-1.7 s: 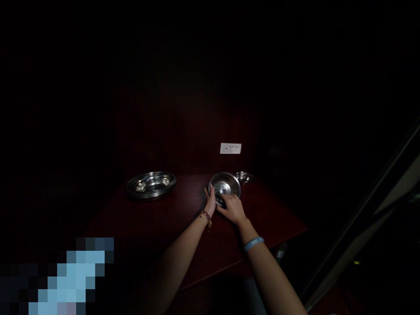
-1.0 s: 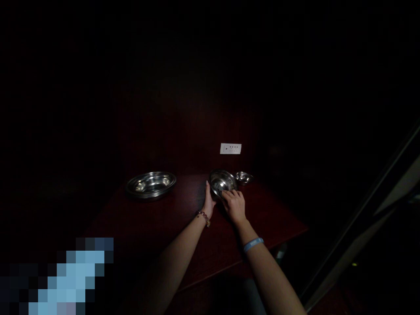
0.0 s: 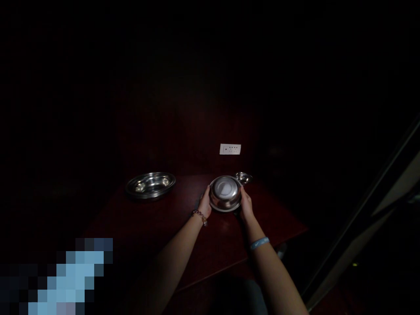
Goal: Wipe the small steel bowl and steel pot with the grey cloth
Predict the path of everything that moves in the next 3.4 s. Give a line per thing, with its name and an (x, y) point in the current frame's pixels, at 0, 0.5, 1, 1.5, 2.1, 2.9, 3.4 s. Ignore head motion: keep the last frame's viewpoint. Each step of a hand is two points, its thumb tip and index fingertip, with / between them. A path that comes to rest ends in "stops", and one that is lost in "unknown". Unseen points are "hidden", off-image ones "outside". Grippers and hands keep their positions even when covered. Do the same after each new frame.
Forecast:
steel bowl with flat base: (225, 193) (224, 195) (222, 194) (220, 195) (217, 196) (227, 197) (224, 198)
grey cloth: hidden hidden (245, 189) (251, 190) (223, 187) (237, 186) (232, 187)
right hand: (242, 187)/(235, 187) (245, 190)/(240, 193) (255, 189)/(249, 191) (266, 193)/(259, 192) (231, 194)/(225, 188) (243, 190)/(242, 184) (237, 193)/(237, 182)

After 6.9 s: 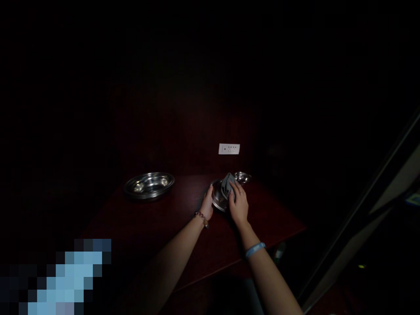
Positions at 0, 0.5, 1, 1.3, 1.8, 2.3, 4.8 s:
steel bowl with flat base: (220, 195) (224, 193) (226, 194) (230, 184) (223, 183) (222, 185) (225, 194)
grey cloth: (228, 184) (240, 187) (241, 199) (241, 195) (232, 195) (230, 196) (239, 199)
right hand: (232, 193)/(231, 183) (244, 191)/(243, 184) (243, 190)/(232, 190) (244, 184)/(232, 185) (236, 187)/(229, 185) (235, 188)/(228, 186) (240, 190)/(234, 187)

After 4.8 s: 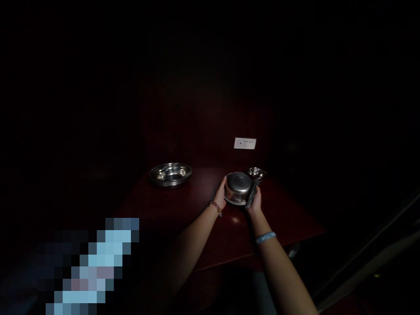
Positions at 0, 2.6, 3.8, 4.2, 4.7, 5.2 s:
steel bowl with flat base: (239, 188) (228, 194) (210, 206) (211, 206) (208, 206) (207, 206)
grey cloth: (253, 193) (242, 200) (228, 212) stops
right hand: (254, 185)/(248, 181) (246, 188)/(237, 190) (233, 200)/(224, 205) (233, 202)/(226, 209) (231, 201)/(223, 206) (230, 200)/(222, 211)

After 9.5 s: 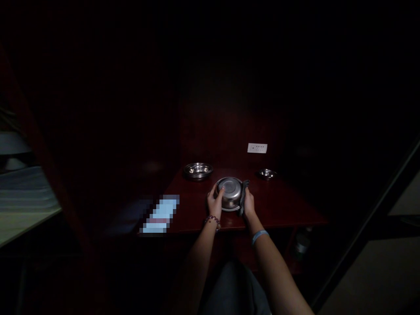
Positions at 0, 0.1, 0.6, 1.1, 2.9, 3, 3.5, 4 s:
left hand: (223, 189)/(219, 184) (223, 189)/(220, 184) (218, 188)/(213, 185) (214, 189)/(215, 184) (215, 188)/(216, 186) (213, 188)/(214, 186) stops

